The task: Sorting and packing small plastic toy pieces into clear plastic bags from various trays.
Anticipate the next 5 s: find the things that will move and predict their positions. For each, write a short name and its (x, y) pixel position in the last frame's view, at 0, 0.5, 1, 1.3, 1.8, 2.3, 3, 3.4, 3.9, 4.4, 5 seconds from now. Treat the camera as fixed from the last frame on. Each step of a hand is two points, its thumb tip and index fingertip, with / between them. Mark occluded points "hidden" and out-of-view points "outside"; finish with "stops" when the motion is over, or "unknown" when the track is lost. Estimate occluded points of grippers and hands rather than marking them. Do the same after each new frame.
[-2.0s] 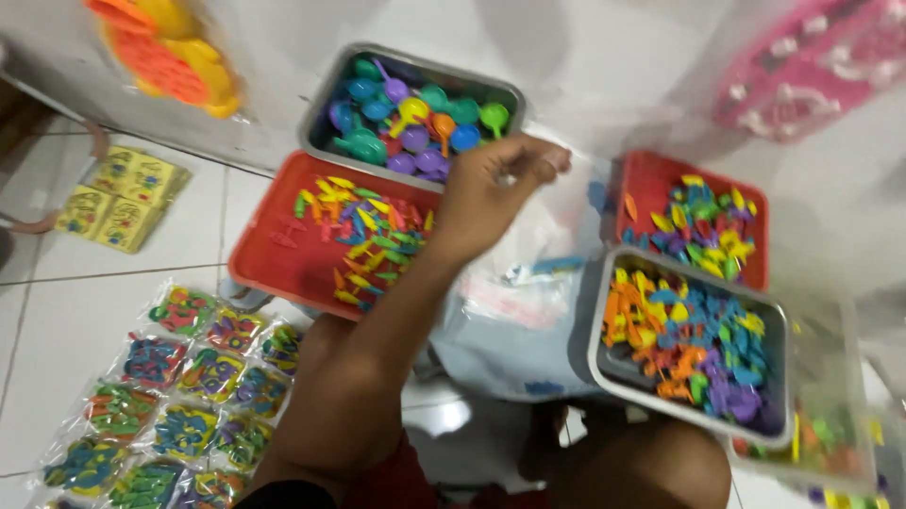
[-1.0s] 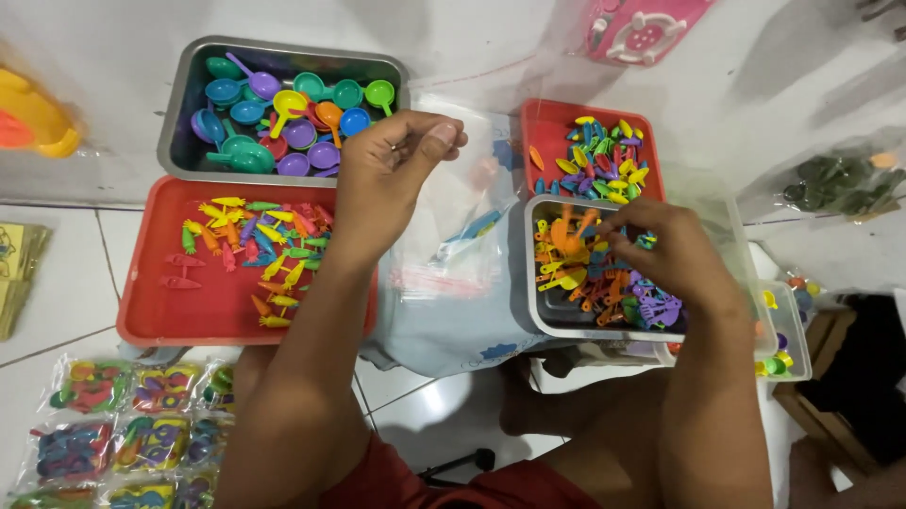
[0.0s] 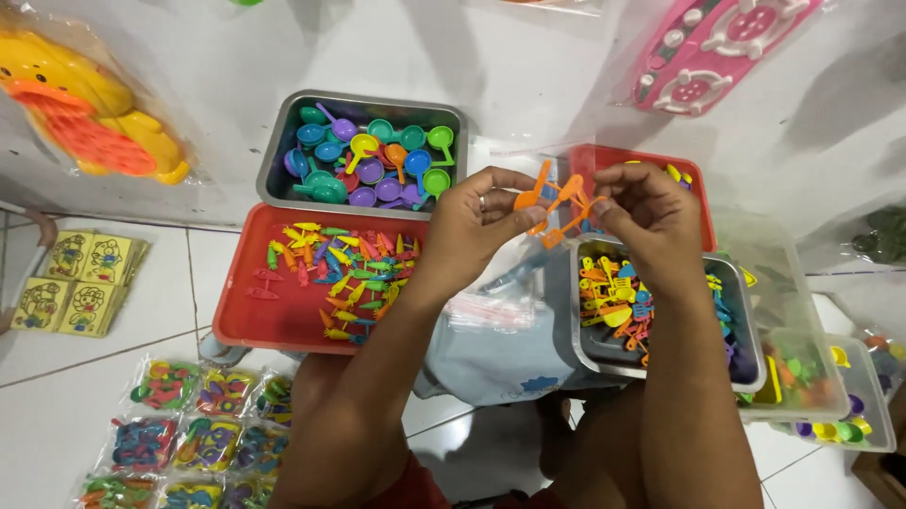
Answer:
clear plastic bag: (535, 219) (541, 223) (562, 219) (576, 227) (570, 236) (570, 245) (563, 234) (556, 239) (544, 253) (517, 234) (502, 208)
blue toy stove: (507, 276) (516, 282) (514, 268) (516, 271) (518, 277) (499, 295) (503, 284) (513, 277) (507, 296) (496, 288) (469, 268)
orange toy utensil set: (558, 205) (561, 216) (654, 184) (652, 206) (643, 210) (643, 205) (627, 208) (585, 220) (555, 250) (536, 212) (531, 167)
left hand: (541, 216)/(534, 184) (545, 226)/(543, 192) (541, 212)/(548, 201) (550, 228)/(551, 216) (550, 237)/(550, 223) (555, 242)/(552, 227) (541, 231)/(539, 213) (543, 223)/(546, 205) (554, 226)/(558, 199) (524, 211)/(521, 178) (505, 199)/(509, 187)
right hand: (595, 206)/(602, 178) (579, 208)/(585, 190) (720, 181)/(731, 173) (703, 212)/(714, 196) (692, 221)/(707, 205) (689, 217)/(708, 202) (654, 213)/(670, 200) (606, 210)/(614, 204) (565, 235)/(567, 225) (541, 214)/(537, 198) (560, 166)/(563, 167)

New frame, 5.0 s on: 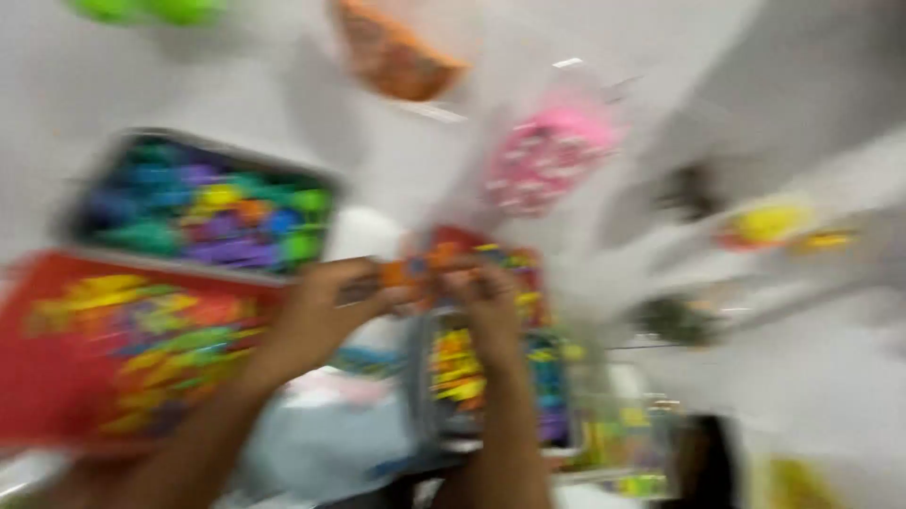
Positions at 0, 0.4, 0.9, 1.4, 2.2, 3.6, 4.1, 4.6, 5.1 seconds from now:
clear plastic bag: (396, 304) (437, 315) (431, 318) (440, 308) (443, 317) (485, 282) (484, 285) (467, 294) (463, 313)
blue toy stove: (362, 361) (409, 358) (407, 355) (412, 357) (387, 384) (421, 373) (414, 373) stops
orange toy utensil set: (420, 271) (442, 292) (442, 305) (440, 311) (449, 303) (471, 290) (462, 305) (449, 297) (451, 314)
left hand: (397, 299)/(401, 287) (426, 319)/(424, 311) (424, 313)/(431, 306) (425, 306)/(432, 302) (428, 341)/(425, 329) (436, 368)/(448, 340) (429, 366)/(437, 349) (428, 357)/(439, 340) (435, 341)/(434, 344)
right hand: (448, 269)/(451, 269) (472, 280)/(471, 281) (461, 304)/(463, 288) (474, 293)/(474, 282) (476, 293)/(468, 286) (487, 284)/(496, 287) (500, 283)/(492, 287) (476, 301)/(490, 297) (483, 320)/(480, 307)

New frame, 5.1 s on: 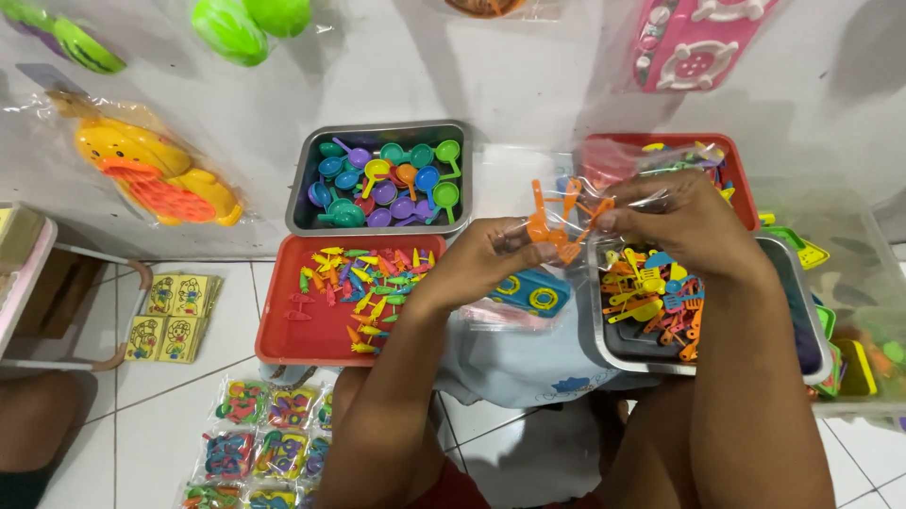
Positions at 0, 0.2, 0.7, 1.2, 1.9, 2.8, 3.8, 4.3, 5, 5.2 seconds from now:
clear plastic bag: (580, 219) (576, 217) (587, 202) (585, 204) (565, 197) (559, 208) (581, 203) (586, 185) (579, 198) (580, 198)
blue toy stove: (528, 290) (534, 273) (531, 276) (528, 281) (526, 271) (522, 276) (522, 290) (522, 283) (532, 274) (533, 272)
orange toy utensil set: (565, 222) (555, 222) (554, 223) (558, 227) (545, 212) (537, 227) (550, 234) stops
left hand: (546, 254)/(549, 258) (542, 247)/(550, 246) (541, 245)/(538, 254) (538, 247)/(541, 249) (540, 238)/(541, 229) (540, 258)/(534, 241) (544, 259)/(541, 244) (542, 256)/(540, 241) (546, 279)/(545, 249) (542, 278)/(541, 248)
right hand: (608, 224)/(603, 210) (599, 228)/(595, 222) (569, 198)/(581, 171) (587, 185)/(588, 179) (571, 207)/(568, 187) (555, 233)/(547, 203) (570, 206)/(571, 193) (563, 220)/(565, 196) (571, 220)/(573, 203) (568, 221)/(569, 206)

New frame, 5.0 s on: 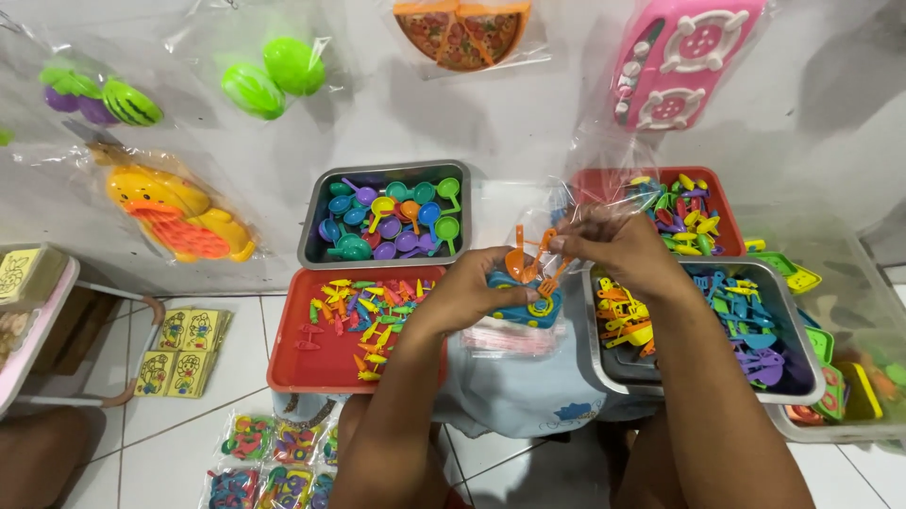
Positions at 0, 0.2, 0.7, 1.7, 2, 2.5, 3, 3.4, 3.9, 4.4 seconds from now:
orange toy utensil set: (537, 262) (535, 261) (537, 262) (548, 266) (544, 263) (558, 251) (547, 244) stops
left hand: (536, 304)/(536, 276) (534, 304)/(532, 276) (539, 305)/(533, 277) (528, 309)/(539, 265) (531, 277)/(540, 269) (537, 284)/(535, 272) (532, 282)/(528, 263) (532, 282)/(528, 263) (530, 282)/(528, 264) (536, 278)/(534, 262)
right hand: (557, 250)/(559, 234) (555, 250)/(555, 236) (559, 247)/(559, 239) (566, 247)/(565, 240) (559, 242)/(557, 236) (599, 198)/(591, 190) (565, 231)/(561, 223) (564, 237)/(557, 229) (538, 243)/(535, 232) (539, 250)/(540, 239)

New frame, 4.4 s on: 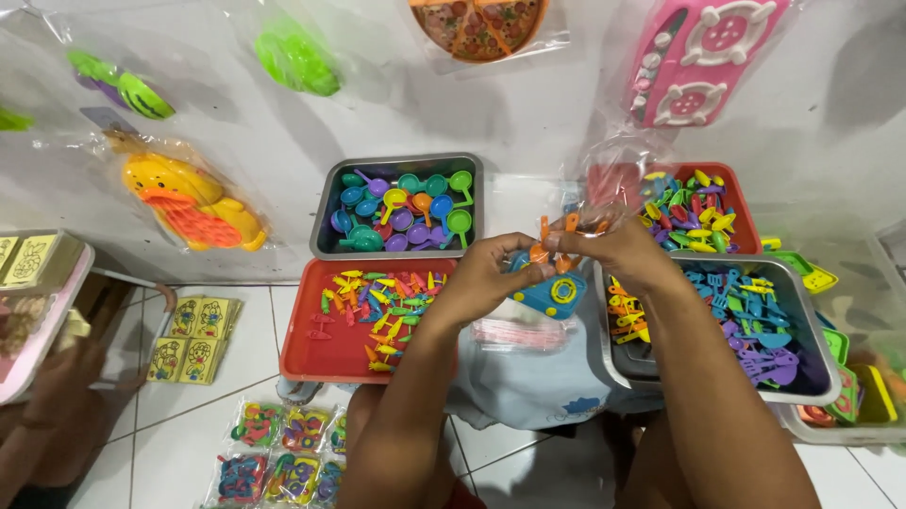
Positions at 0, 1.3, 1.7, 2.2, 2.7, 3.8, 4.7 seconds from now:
clear plastic bag: (583, 223) (577, 208) (563, 186) (540, 217) (556, 201) (562, 211) (566, 225)
blue toy stove: (548, 286) (534, 276) (526, 268) (524, 274) (524, 276) (531, 272) (527, 281)
orange toy utensil set: (562, 243) (541, 248) (533, 238) (527, 242) (529, 249) (540, 247) (534, 270)
left hand: (548, 273)/(546, 257) (543, 267)/(540, 250) (536, 259)/(529, 246) (535, 256)/(527, 248) (536, 265)/(530, 256) (528, 256)/(527, 248) (529, 260)/(527, 264)
right hand: (551, 245)/(552, 233) (553, 222)/(558, 212) (566, 217)/(571, 214) (559, 229)/(567, 227) (550, 229)/(552, 208) (559, 237)/(565, 220) (544, 252)/(547, 239)

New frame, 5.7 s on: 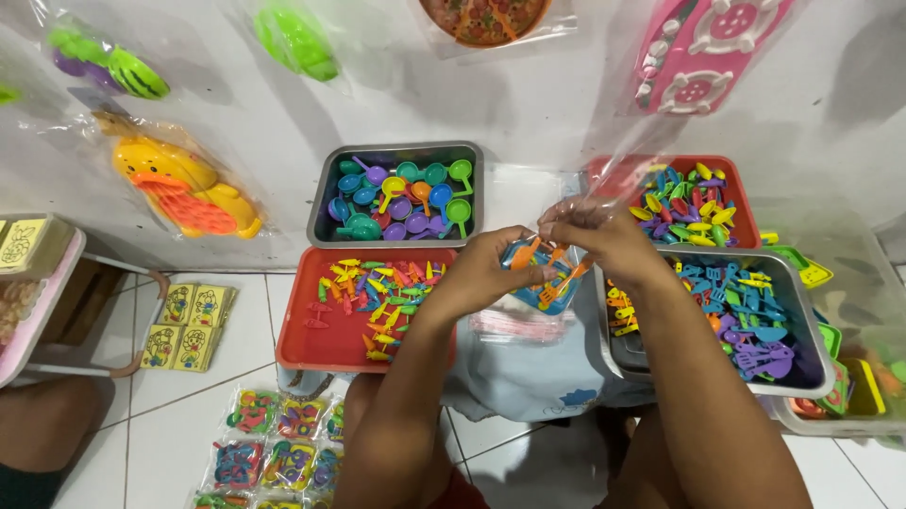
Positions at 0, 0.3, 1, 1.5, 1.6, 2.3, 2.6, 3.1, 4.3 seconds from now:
clear plastic bag: (580, 219) (579, 220) (531, 207) (544, 217) (539, 217) (531, 216) (552, 231) (586, 221) (541, 238)
blue toy stove: (541, 276) (541, 274) (528, 256) (526, 245) (525, 242) (521, 231) (529, 256) (552, 261) (527, 298)
orange toy utensil set: (546, 269) (548, 262) (527, 241) (530, 237) (525, 234) (524, 228) (531, 254) (565, 264) (530, 300)
left hand: (551, 277)/(543, 261) (544, 263)/(546, 251) (530, 241)/(531, 225) (529, 236)/(526, 218) (531, 234)/(525, 214) (522, 234)/(516, 210) (532, 259)/(532, 228) (551, 278)/(550, 239) (544, 296)/(527, 215)
right hand: (549, 232)/(546, 219) (550, 227)/(545, 213) (556, 229)/(554, 204) (550, 232)/(549, 206) (546, 229)/(549, 193) (533, 256)/(526, 214) (559, 227)/(534, 198) (609, 198)/(583, 178) (584, 219)/(569, 197)

